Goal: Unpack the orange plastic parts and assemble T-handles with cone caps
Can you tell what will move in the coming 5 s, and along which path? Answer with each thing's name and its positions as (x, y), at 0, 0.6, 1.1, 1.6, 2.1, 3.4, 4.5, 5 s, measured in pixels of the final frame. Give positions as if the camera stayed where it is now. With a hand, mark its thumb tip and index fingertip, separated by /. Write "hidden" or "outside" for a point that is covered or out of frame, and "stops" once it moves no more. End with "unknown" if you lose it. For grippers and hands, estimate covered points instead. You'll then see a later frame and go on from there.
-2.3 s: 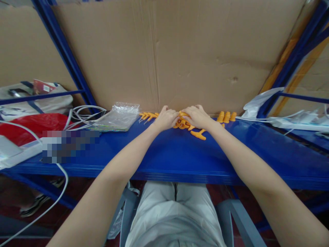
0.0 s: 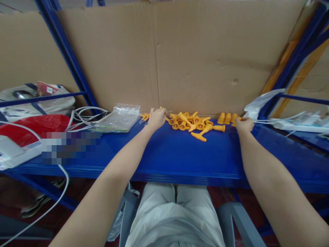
orange cone cap: (220, 128) (220, 128) (220, 128) (220, 128) (220, 128) (216, 124) (191, 114) (188, 115)
orange T-handle corkscrew: (209, 124) (209, 124) (209, 124) (209, 124) (209, 124) (208, 122) (181, 114) (181, 116)
left hand: (162, 114)/(166, 114) (161, 117)/(162, 113) (162, 123)/(162, 119) (163, 124)/(160, 118) (162, 124)/(160, 121) (161, 117)/(161, 118) (178, 116)/(182, 109) (176, 117)/(182, 115)
right hand: (235, 120)/(237, 119) (232, 125)/(231, 123) (229, 127)/(227, 125) (229, 125)/(226, 125) (231, 121)/(228, 121) (212, 126)/(211, 126) (192, 115)/(189, 114) (185, 117)/(183, 116)

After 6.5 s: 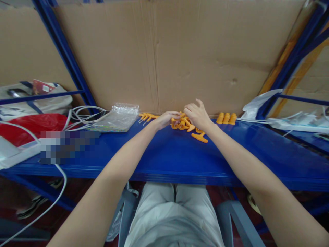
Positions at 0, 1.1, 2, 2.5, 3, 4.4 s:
orange cone cap: (185, 114) (211, 108) (220, 122) stops
orange T-handle corkscrew: (177, 117) (171, 115) (160, 114) (164, 114) (162, 115) hidden
left hand: (182, 119)/(182, 119) (175, 114)/(175, 114) (163, 114)/(161, 111) (162, 116)/(163, 115) (165, 123)/(165, 120) (165, 115)/(169, 113)
right hand: (187, 112)/(182, 114) (208, 108)/(208, 107) (220, 121)/(221, 121) (221, 120)/(221, 119) (222, 120)/(221, 119) (201, 117)/(209, 119)

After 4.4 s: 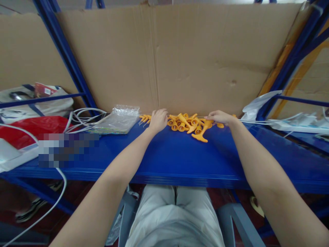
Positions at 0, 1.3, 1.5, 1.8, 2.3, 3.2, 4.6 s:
orange cone cap: (207, 126) (186, 118) (186, 118) (186, 119) (185, 117) (183, 115) (228, 124)
orange T-handle corkscrew: (199, 137) (176, 118) (177, 118) hidden hidden (177, 119) (162, 113)
left hand: (165, 117)/(169, 114) (175, 120)/(178, 120) (175, 121)/(178, 120) (177, 121)/(179, 122) (177, 121)/(178, 123) (184, 119)/(177, 124) (161, 115)/(163, 113)
right hand: (201, 119)/(209, 121) (183, 121)/(182, 119) (182, 121)/(181, 119) (182, 122)/(181, 120) (184, 120)/(183, 119) (182, 116)/(180, 117) (226, 121)/(228, 122)

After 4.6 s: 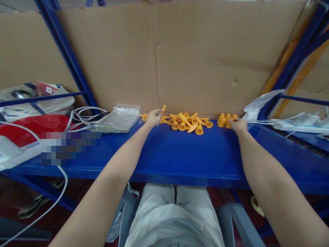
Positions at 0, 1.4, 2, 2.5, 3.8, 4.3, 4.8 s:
orange cone cap: (209, 124) (209, 124) (208, 122) (209, 121) (185, 115) stops
orange T-handle corkscrew: (204, 120) (204, 120) (203, 120) (204, 120) (167, 110) (168, 110) (177, 117)
left hand: (161, 114)/(163, 112) (160, 121)/(162, 119) (161, 123)/(162, 120) (161, 120)/(163, 119) (176, 116)/(178, 116) (178, 117)/(179, 118) (180, 117)/(181, 118)
right hand: (227, 121)/(229, 121) (229, 108)/(230, 108) (203, 124)/(204, 122) (207, 122)/(211, 119) (185, 118)/(182, 112) (185, 116)/(183, 114) (189, 115)/(185, 116)

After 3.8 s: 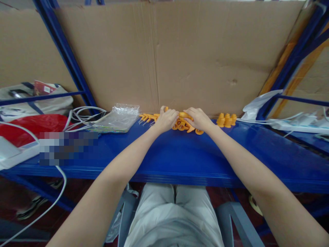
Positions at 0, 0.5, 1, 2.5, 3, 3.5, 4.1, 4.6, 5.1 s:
orange cone cap: (185, 115) (185, 114) (186, 115) (239, 113) (237, 122) stops
orange T-handle corkscrew: (167, 110) (167, 110) (176, 117) (161, 110) (157, 111) (157, 113) (156, 115) stops
left hand: (176, 116)/(178, 116) (178, 117)/(179, 118) (180, 117)/(180, 118) (162, 110)/(162, 110) (158, 111)/(160, 109) (158, 117)/(161, 116) (160, 123)/(159, 119) (160, 122)/(154, 119) (161, 122)/(153, 118)
right hand: (184, 118)/(181, 112) (185, 116)/(183, 114) (188, 115)/(184, 116) (234, 114)/(236, 112) (234, 126)/(235, 122) (238, 122)/(239, 119) (235, 111)/(233, 107) (216, 108)/(212, 106) (196, 121)/(192, 119)

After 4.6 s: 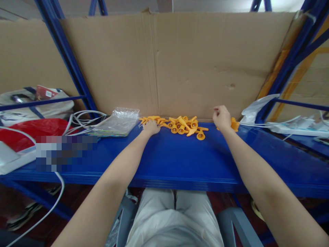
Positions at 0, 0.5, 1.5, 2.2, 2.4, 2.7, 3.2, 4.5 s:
orange cone cap: hidden (197, 122) (201, 112) (183, 118) (183, 117) (184, 118) (185, 116) (184, 119)
orange T-handle corkscrew: hidden (192, 120) (191, 109) (175, 118) (175, 117) (176, 119) (177, 119) (178, 121)
left hand: (159, 126)/(154, 122) (161, 125)/(152, 122) (158, 116)/(158, 111) (172, 120)/(176, 119) (170, 120)/(177, 118) (171, 122)/(176, 120) (176, 120)/(178, 121) (183, 123)/(178, 126)
right hand: (215, 112)/(211, 110) (196, 124)/(192, 123) (204, 111)/(200, 110) (187, 115)/(182, 116) (182, 119)/(181, 116) (185, 122)/(183, 117) (189, 119)/(184, 115) (185, 119)/(182, 120)

